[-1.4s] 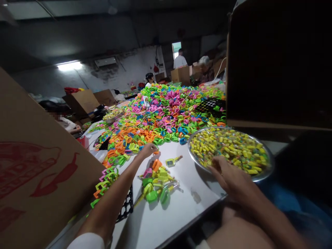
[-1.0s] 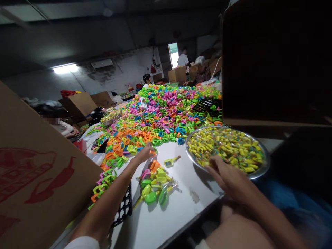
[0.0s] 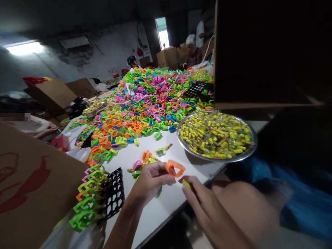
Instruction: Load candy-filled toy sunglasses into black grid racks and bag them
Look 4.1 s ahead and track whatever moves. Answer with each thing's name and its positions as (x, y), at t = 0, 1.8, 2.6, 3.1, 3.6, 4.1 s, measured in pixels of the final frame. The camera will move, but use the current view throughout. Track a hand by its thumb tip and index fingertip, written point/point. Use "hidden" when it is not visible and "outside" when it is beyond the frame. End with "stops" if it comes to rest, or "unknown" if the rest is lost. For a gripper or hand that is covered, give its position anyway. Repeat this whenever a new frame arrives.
orange toy sunglasses frame: (175, 169) (151, 184) (144, 175) (140, 171) stops
yellow-capped candy tube: (186, 184) (137, 199) hidden hidden hidden hidden
green toy sunglasses frame: (158, 136) (158, 136) (158, 136) (162, 130) (164, 143) (169, 147)
yellow-capped candy tube: hidden hidden hidden (193, 137) (187, 147) (179, 159)
left hand: (176, 180)/(173, 173) (146, 197)/(149, 193) (152, 138)/(153, 141) (163, 132)/(160, 137) (164, 148)/(165, 146) (168, 151)/(168, 149)

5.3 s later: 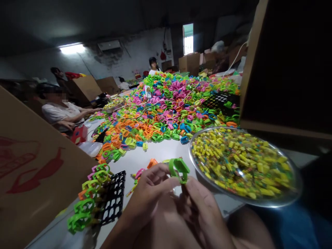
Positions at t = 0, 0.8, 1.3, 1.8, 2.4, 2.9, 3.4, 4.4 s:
green toy sunglasses frame: (178, 169) (173, 178) (173, 178) (173, 178) hidden hidden hidden hidden
yellow-capped candy tube: (186, 186) (177, 190) (177, 190) (177, 190) hidden hidden hidden hidden
yellow toy sunglasses frame: (145, 147) (147, 145) (152, 148) (163, 154) (174, 165) (173, 171) (169, 168) (177, 170)
yellow-capped candy tube: hidden hidden hidden (181, 169) (182, 181) (181, 185) (179, 182) (185, 180)
left hand: (182, 181)/(177, 178) (150, 145)/(148, 147) (151, 143)/(150, 146) (158, 152)/(151, 144) (172, 168)/(160, 154) (170, 171)/(165, 155) (165, 170)/(158, 157) (172, 174)/(168, 162)
right hand: (188, 180)/(182, 191) (198, 166)/(197, 169) (202, 155)/(202, 157) (181, 171)/(172, 172) (184, 180)/(171, 189) (183, 178)/(178, 200) (180, 177)/(173, 195) (185, 177)/(181, 190)

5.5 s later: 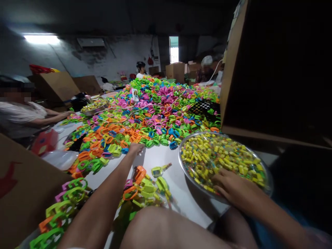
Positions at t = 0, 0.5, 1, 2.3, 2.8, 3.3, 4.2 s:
green toy sunglasses frame: hidden (138, 161) (139, 150) (161, 183) (154, 191) stops
yellow-capped candy tube: hidden hidden hidden (172, 200) (166, 196) hidden hidden
blue toy sunglasses frame: (125, 150) (125, 150) (125, 150) (125, 150) (125, 152) (125, 154) (152, 184)
left hand: (145, 143)/(144, 147) (139, 155)/(136, 163) (140, 153)/(137, 156) (166, 197)/(161, 184) (129, 152)/(132, 153) (131, 151)/(128, 154) (154, 204)/(152, 196)
right hand: (218, 185)/(213, 185) (219, 182)/(217, 185) (226, 176)/(225, 175) (171, 202)/(164, 208) (163, 187)/(165, 196) (194, 171)/(193, 171) (178, 221)/(166, 204)

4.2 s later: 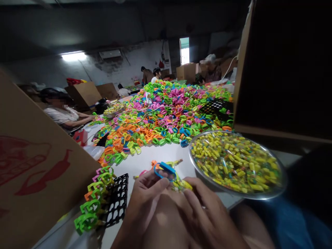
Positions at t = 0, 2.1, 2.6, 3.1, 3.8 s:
yellow toy sunglasses frame: hidden (136, 149) hidden hidden (162, 188)
yellow-capped candy tube: hidden hidden hidden (223, 164) (193, 202)
right hand: (187, 195)/(177, 185) (191, 163)/(189, 166) (202, 164)/(204, 167) (219, 170)/(211, 167) (183, 224)/(175, 205)

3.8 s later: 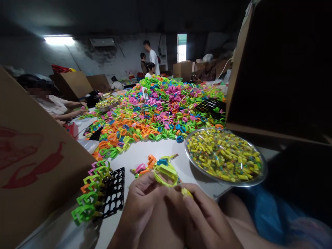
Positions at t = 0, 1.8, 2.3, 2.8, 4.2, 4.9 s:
yellow toy sunglasses frame: (166, 176) (130, 180) (130, 180) (130, 180) hidden hidden
yellow-capped candy tube: (186, 193) (131, 196) hidden hidden hidden hidden
yellow toy sunglasses frame: hidden (126, 145) (153, 152) (172, 166) hidden hidden
yellow-capped candy tube: hidden hidden (194, 179) (184, 181) hidden hidden
yellow toy sunglasses frame: hidden hidden (138, 144) (138, 144) hidden (147, 150)
left hand: (172, 187)/(172, 178) (132, 143)/(129, 145) (150, 154)/(149, 158) (169, 175)/(167, 172) (140, 145)/(138, 146) (148, 149)/(146, 148)
right hand: (184, 206)/(175, 192) (210, 163)/(212, 163) (193, 184)/(186, 177) (192, 184)/(173, 175) (214, 162)/(204, 159) (206, 159)/(203, 157)

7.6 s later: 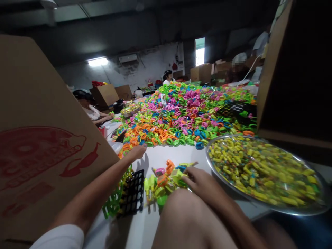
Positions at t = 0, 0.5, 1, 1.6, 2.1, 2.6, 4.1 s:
yellow toy sunglasses frame: hidden hidden hidden (186, 234) outside (197, 229) hidden
yellow-capped candy tube: hidden hidden hidden (287, 194) outside outside hidden
right hand: (184, 175)/(185, 179) (213, 168)/(210, 169) (237, 181)/(234, 186) (294, 209)/(272, 189) outside outside unknown

